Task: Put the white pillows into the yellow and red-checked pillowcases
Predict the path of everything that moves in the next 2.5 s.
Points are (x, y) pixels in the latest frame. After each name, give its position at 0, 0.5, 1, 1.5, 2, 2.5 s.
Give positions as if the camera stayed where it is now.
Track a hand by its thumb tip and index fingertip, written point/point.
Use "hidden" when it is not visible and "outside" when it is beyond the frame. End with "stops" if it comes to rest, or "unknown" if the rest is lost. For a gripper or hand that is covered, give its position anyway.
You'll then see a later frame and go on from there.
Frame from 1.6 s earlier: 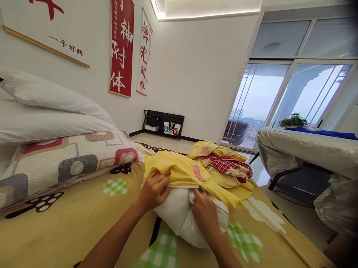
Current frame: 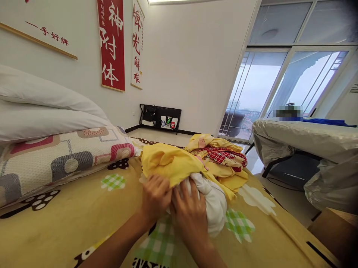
white pillow: (201, 197) (185, 195) (156, 221) (154, 230) (147, 208) (143, 194)
yellow pillowcase: (173, 164) (173, 163) (174, 173) (166, 175) (153, 161) (139, 159)
left hand: (168, 183)/(169, 196) (155, 175)/(155, 183) (139, 191)/(161, 182) (154, 186)/(162, 184) (140, 163)/(138, 163) (138, 165)/(136, 174)
right hand: (174, 197)/(174, 187) (186, 211)/(176, 188) (179, 225)/(167, 218) (181, 240)/(169, 238) (142, 232)/(145, 213) (143, 198)/(137, 190)

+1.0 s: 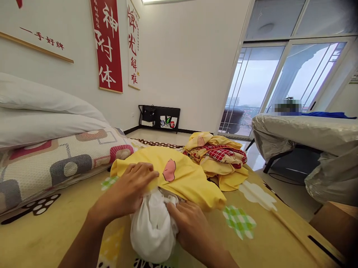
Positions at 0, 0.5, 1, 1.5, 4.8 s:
white pillow: (155, 222) (153, 231) (146, 209) (141, 195) (182, 206)
yellow pillowcase: (171, 173) (164, 175) (152, 162) (140, 160) (181, 249)
left hand: (137, 192)/(158, 183) (152, 186)/(160, 185) (137, 164)/(135, 165) (135, 167)/(133, 175) (121, 172)/(115, 172)
right hand: (178, 224)/(166, 218) (181, 239)/(168, 238) (141, 234)/(143, 214) (142, 199)/(136, 191) unknown

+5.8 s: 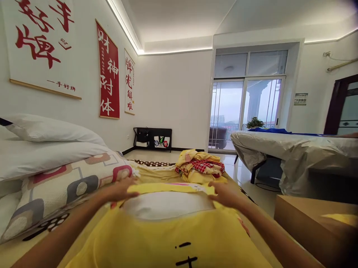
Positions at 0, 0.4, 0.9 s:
yellow pillowcase: (171, 232) (172, 217) (166, 220)
left hand: (138, 191)/(138, 180) (159, 212)/(159, 194) (125, 201)/(127, 195)
right hand: (209, 195)/(207, 185) (190, 211)/(186, 193) (208, 203)/(215, 210)

